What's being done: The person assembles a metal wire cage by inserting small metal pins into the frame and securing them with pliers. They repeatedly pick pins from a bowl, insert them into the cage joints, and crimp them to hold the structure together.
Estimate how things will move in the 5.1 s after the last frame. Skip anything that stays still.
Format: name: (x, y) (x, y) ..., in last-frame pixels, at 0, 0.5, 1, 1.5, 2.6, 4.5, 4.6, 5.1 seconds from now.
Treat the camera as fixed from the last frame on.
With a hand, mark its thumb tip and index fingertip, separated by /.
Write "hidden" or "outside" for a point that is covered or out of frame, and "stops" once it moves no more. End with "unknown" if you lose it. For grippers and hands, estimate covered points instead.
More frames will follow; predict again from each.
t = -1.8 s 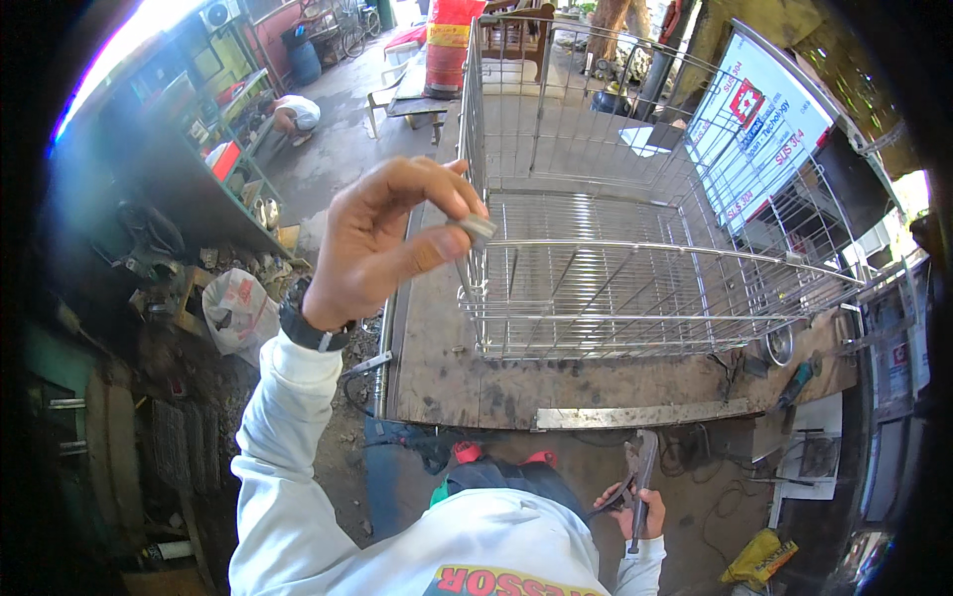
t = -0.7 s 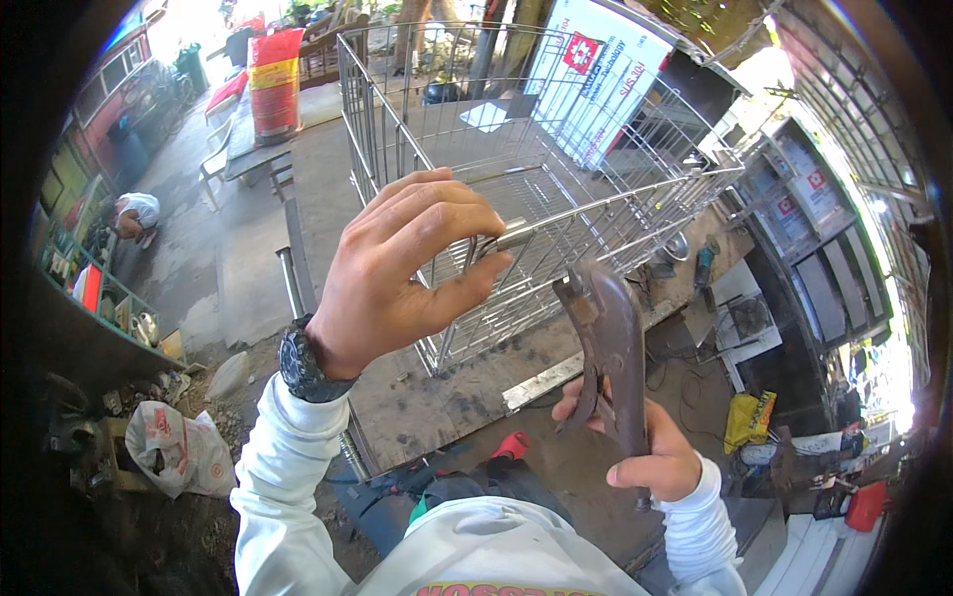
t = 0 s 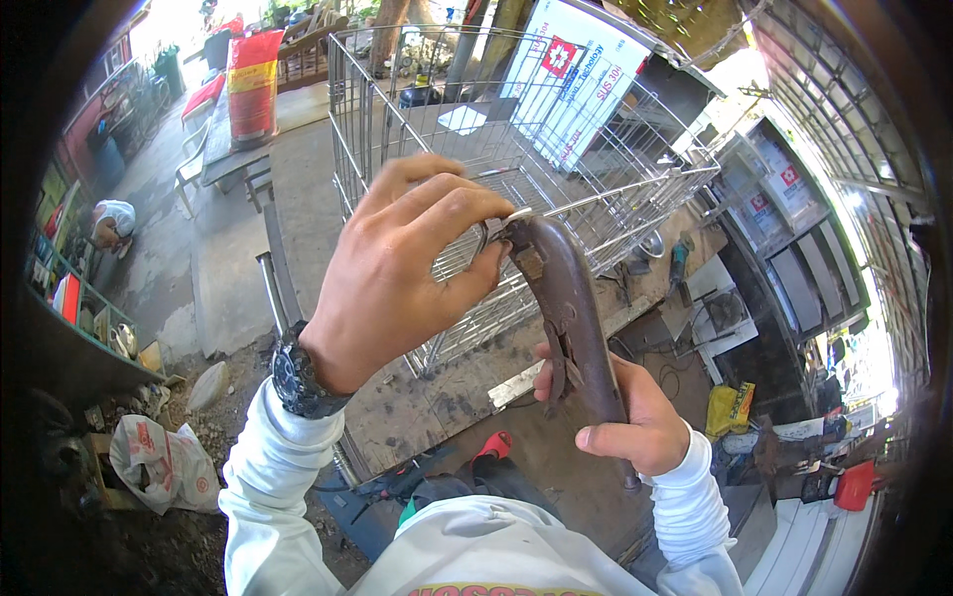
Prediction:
rusty locking pliers: (573, 320) (569, 313) (565, 312) (566, 320) (568, 318) (591, 343) (608, 345) (645, 361)
left hand: (483, 247)/(501, 212) (480, 248)/(494, 211) (585, 480)/(523, 367) (617, 501)/(550, 398) (603, 479)/(571, 392) (585, 468)/(567, 389) (576, 461)/(556, 376) (476, 259)/(522, 223)
right hand: (589, 445)/(547, 349) (568, 431)/(540, 355) (563, 436)/(536, 378) (547, 431)/(531, 382) (541, 398)/(536, 388) (578, 420)/(550, 376) (586, 420)/(555, 373) (627, 401)/(607, 377)

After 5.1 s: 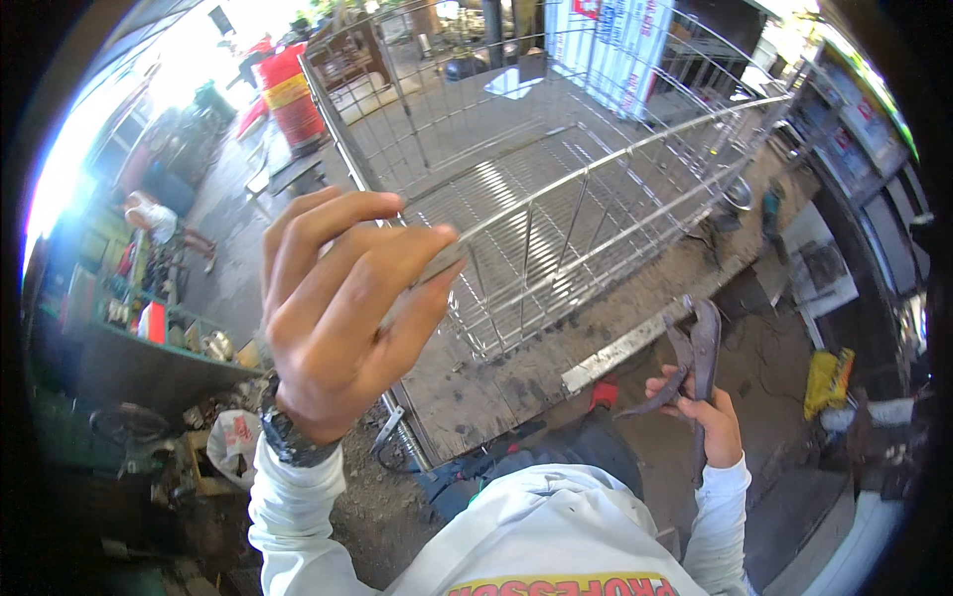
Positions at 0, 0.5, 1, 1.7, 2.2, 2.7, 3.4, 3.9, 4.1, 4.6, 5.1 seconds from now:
rusty locking pliers: (698, 362) (725, 296) (677, 265) (669, 272) (669, 272) (669, 272) (669, 272) (669, 272) hidden hidden hidden
wire cage lid panel: hidden hidden (692, 76) (692, 76) (684, 74) (702, 62) hidden outside outside outside (642, 24)
left hand: (421, 277)/(441, 233) (261, 352)/(261, 317) (332, 376)/(304, 324) (214, 344)/(259, 319) (233, 321)/(281, 332) (225, 336)/(281, 331) unknown
right hand: (685, 403)/(668, 369) (710, 305)/(701, 312) (659, 282)/(679, 281) (739, 291)/(737, 300) (731, 92)/(722, 96) (733, 58)/(728, 66) unknown

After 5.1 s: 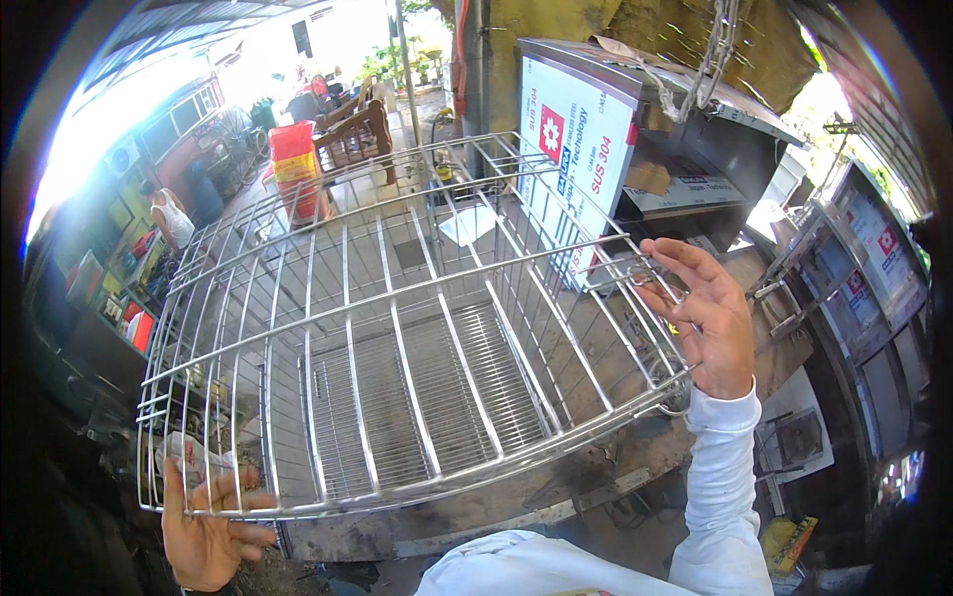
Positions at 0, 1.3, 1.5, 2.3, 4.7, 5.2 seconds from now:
wire cage lid panel: (399, 291) (336, 309) (322, 303) (308, 294) (345, 331) (336, 324)
left hand: (177, 467)/(230, 478) (174, 401)/(167, 385) (159, 403)/(153, 384) (144, 420)/(139, 399) (158, 409)/(163, 393) (171, 346)/(172, 348)
right hand: (673, 308)/(660, 245) (685, 271)/(668, 245) (677, 231)/(669, 238) (687, 182)/(675, 182) (704, 241)/(697, 224) (663, 232)/(657, 230)

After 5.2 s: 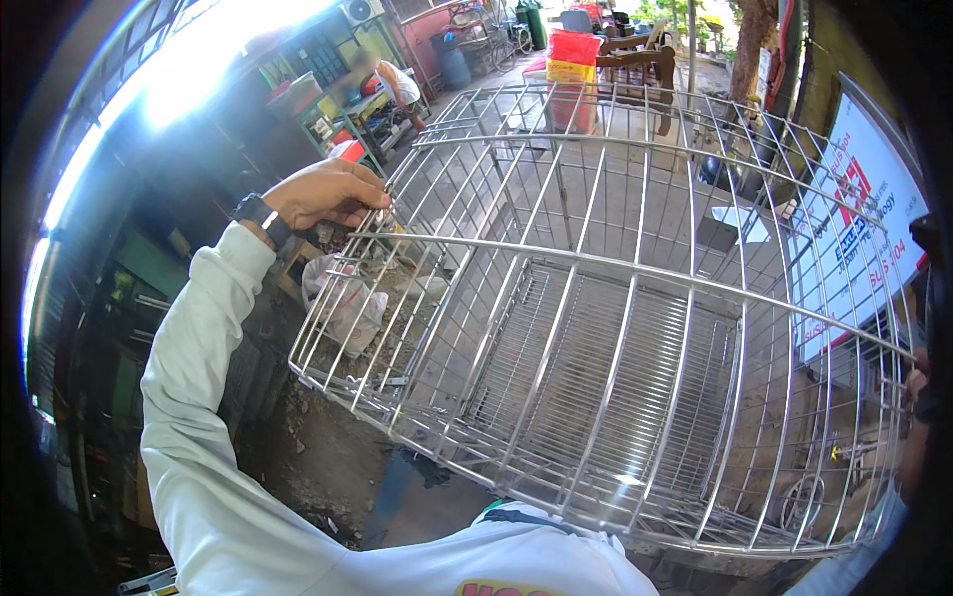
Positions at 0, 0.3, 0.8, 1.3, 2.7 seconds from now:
wire cage lid panel: (603, 261) (617, 257) (635, 266) (686, 281) (697, 281)
left hand: (386, 194)/(385, 197) (377, 195)/(368, 197) (356, 176)/(325, 190) (295, 247)/(296, 254) (848, 331)/(832, 316)
right hand: (912, 374)/(908, 365) (902, 363)/(899, 354) (896, 365)/(901, 349) (914, 341)/(914, 344) (812, 465)/(839, 398)

